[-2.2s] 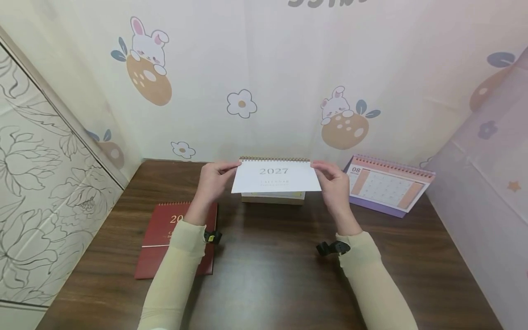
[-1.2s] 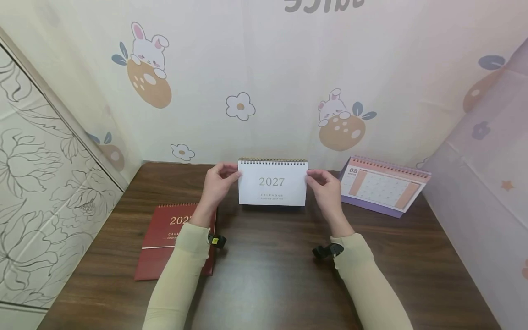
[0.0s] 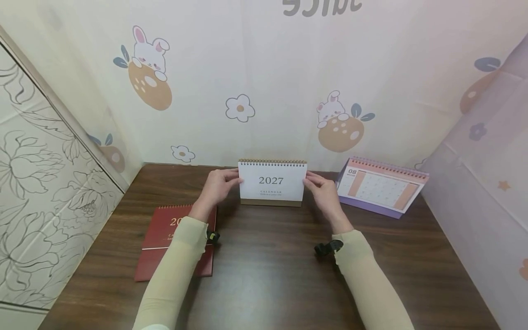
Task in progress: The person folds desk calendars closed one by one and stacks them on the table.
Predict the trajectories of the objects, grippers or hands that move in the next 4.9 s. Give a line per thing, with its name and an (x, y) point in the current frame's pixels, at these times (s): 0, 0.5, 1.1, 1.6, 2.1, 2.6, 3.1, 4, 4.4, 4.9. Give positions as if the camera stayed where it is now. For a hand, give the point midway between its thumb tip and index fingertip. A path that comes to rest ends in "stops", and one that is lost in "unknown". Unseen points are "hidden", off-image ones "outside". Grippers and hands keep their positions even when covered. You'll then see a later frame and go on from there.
white 2027 desk calendar with tan base: (271, 183) (272, 183) (273, 188) (275, 204) (276, 228) (276, 230) (276, 230) (280, 224) (279, 225) (277, 230)
left hand: (250, 177) (249, 184) (249, 190) (247, 205) (247, 229) (247, 234) (246, 243) (248, 233) (249, 232) (249, 228)
right hand: (312, 178) (310, 185) (314, 190) (318, 207) (322, 232) (320, 239) (320, 248) (324, 243) (324, 238) (322, 234)

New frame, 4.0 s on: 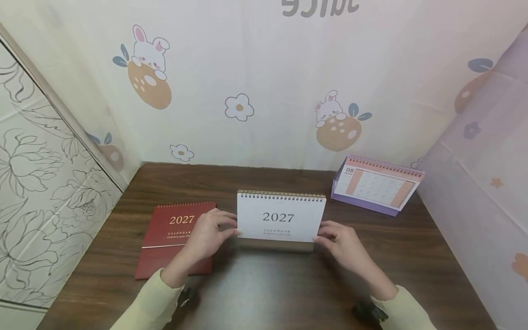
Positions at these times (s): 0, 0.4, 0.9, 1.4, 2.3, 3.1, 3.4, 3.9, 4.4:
white 2027 desk calendar with tan base: (279, 222) (278, 223) (276, 228) (276, 233) stops
left hand: (247, 231) (248, 230) (249, 226) (250, 229) (253, 231) (275, 253) (278, 258) unknown
right hand: (323, 240) (323, 236) (321, 231) (318, 234) (317, 237) (309, 254) (306, 255) (304, 253) (313, 243)

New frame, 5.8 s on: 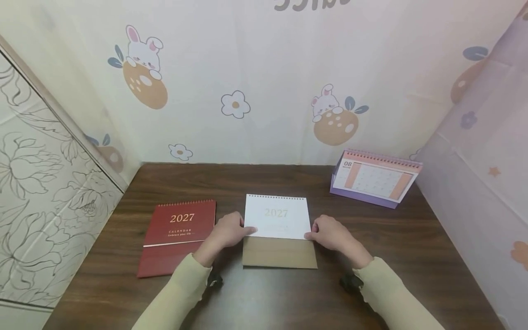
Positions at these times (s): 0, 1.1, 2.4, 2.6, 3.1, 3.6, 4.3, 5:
white 2027 desk calendar with tan base: (278, 230) (276, 231) (199, 234) (193, 236) (179, 236) stops
left hand: (256, 232) (255, 229) (180, 230) (172, 233) (158, 233) (157, 232) (209, 211) (289, 204)
right hand: (319, 238) (316, 240) (238, 240) (231, 238) (218, 239) (216, 239) (236, 227) (313, 206)

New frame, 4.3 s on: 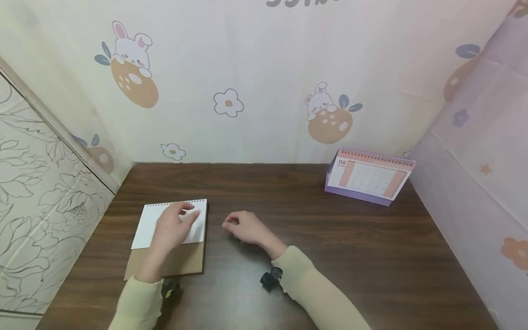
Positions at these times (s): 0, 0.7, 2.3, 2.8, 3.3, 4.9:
left hand: (202, 212) (283, 203) (361, 159) stops
right hand: (230, 227) (308, 205) (428, 167) stops

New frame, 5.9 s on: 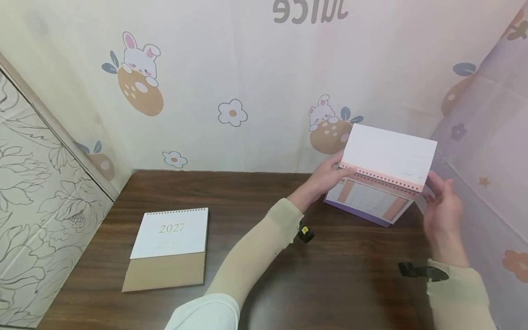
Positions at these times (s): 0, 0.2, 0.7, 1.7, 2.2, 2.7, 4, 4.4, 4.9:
purple 2027 desk calendar: (379, 183) (380, 182) (381, 183) (378, 192) (374, 195) (371, 195) stops
left hand: (363, 158) (364, 155) (363, 154) (352, 163) (347, 174) (344, 183) (348, 173) stops

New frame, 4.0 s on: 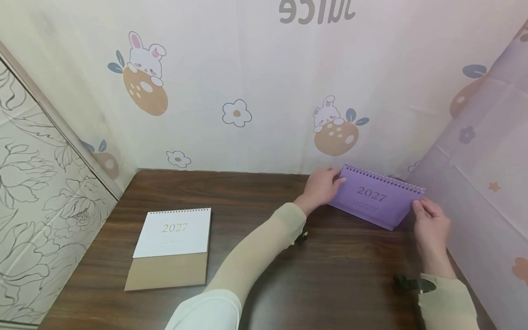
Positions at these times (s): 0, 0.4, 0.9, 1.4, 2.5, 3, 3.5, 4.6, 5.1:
purple 2027 desk calendar: (374, 197) (374, 198) (374, 197) (362, 198) (297, 210) (288, 219) (288, 218) (287, 220) (289, 214)
left hand: (353, 175) (352, 180) (353, 179) (338, 178) (271, 199) (263, 211) (262, 222) (259, 235) (260, 232)
right hand: (428, 199) (427, 201) (427, 201) (415, 200) (345, 203) (334, 214) (331, 221) (329, 239) (332, 235)

